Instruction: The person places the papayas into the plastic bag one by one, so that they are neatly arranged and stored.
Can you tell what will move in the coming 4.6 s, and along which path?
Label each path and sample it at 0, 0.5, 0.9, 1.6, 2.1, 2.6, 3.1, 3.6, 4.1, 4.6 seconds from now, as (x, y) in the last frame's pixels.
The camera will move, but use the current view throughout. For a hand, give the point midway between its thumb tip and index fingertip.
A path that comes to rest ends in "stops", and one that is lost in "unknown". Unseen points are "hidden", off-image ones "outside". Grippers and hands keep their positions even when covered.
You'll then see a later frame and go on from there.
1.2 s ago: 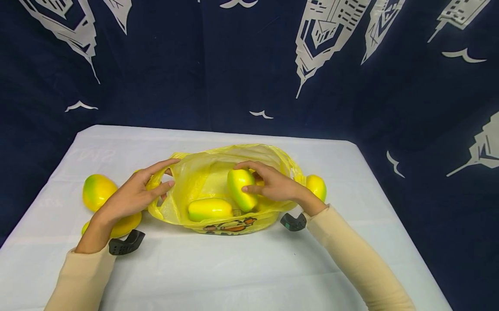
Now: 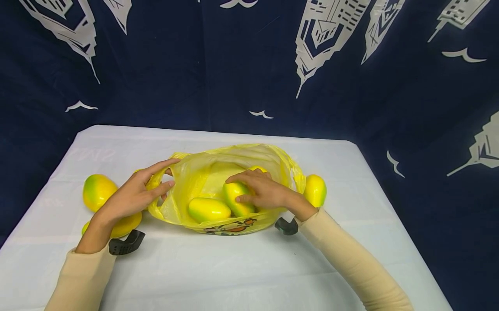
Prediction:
right hand: (237, 191) (239, 191) (241, 188) (264, 172) (310, 154) (324, 168) (321, 181) (319, 183) stops

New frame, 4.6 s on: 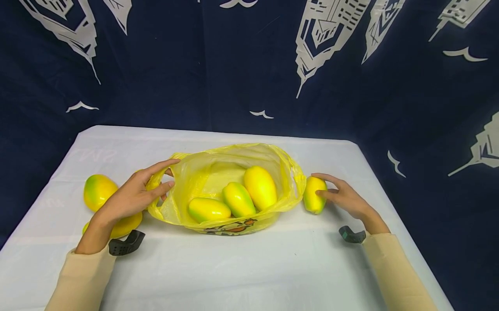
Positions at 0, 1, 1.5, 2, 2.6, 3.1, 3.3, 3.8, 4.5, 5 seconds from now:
yellow papaya with green streak: (315, 195) (318, 191) (319, 185) (320, 174) (318, 165) (316, 156) (314, 154) (296, 153) (261, 160) (236, 171)
right hand: (319, 184) (322, 180) (326, 172) (326, 161) (324, 153) (322, 146) (320, 143) (301, 143) (267, 149) (241, 162)

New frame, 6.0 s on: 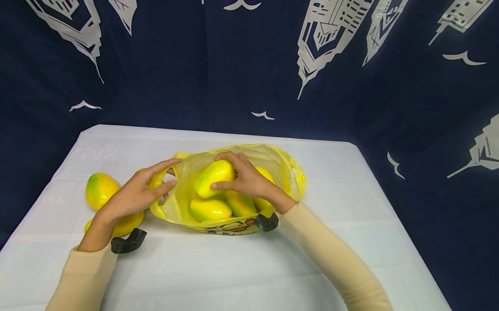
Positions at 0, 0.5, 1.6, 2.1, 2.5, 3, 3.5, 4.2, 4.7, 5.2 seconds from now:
yellow papaya with green streak: (214, 179) (209, 181) stops
left hand: (186, 171) (185, 171) (185, 171) (184, 171) (184, 171) (184, 171) (184, 171) (177, 166) (157, 158) (128, 171)
right hand: (219, 173) (214, 177) (214, 182) (220, 177) (251, 166) (306, 147) (301, 160) (294, 165) stops

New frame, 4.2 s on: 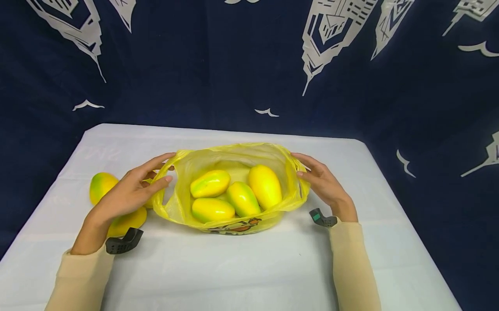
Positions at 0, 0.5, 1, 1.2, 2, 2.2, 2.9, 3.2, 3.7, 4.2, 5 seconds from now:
plump yellow papaya with green tip: (104, 187) (104, 187) (104, 187) (104, 187) (104, 187) (109, 190) (109, 192) (106, 190) (104, 181) (111, 166) (151, 152)
left hand: (178, 165) (158, 158) (130, 171) (116, 177) (115, 181) (117, 182) (119, 183) (117, 180) (117, 175) (122, 160) (156, 151)

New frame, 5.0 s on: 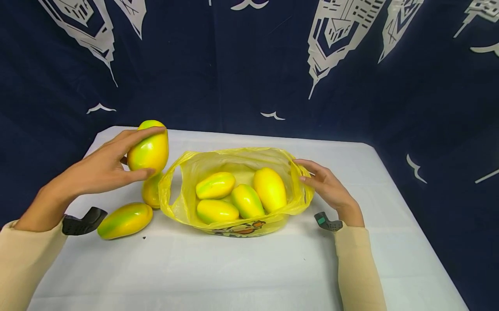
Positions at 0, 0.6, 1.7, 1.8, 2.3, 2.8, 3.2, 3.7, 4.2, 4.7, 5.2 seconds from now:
plump yellow papaya with green tip: (149, 149) (186, 151) (240, 169) (241, 169) (243, 167) (246, 168) (247, 168) (245, 170) (245, 170) (245, 174) (244, 175)
left hand: (163, 152) (199, 156) (249, 175) (249, 174) (252, 169) (257, 169) (258, 169) (256, 170) (256, 171) (256, 175) (256, 176)

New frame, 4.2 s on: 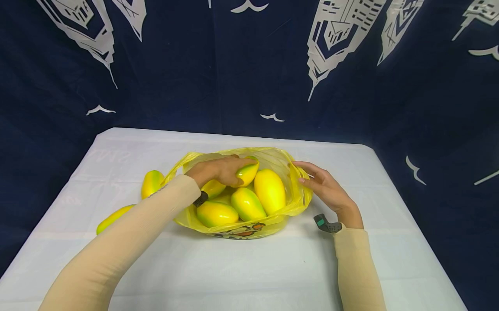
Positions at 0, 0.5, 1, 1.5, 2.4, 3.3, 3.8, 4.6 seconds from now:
left hand: (255, 173) (255, 177) (255, 177) (254, 172) (236, 167) (154, 167) (119, 199) (127, 218)

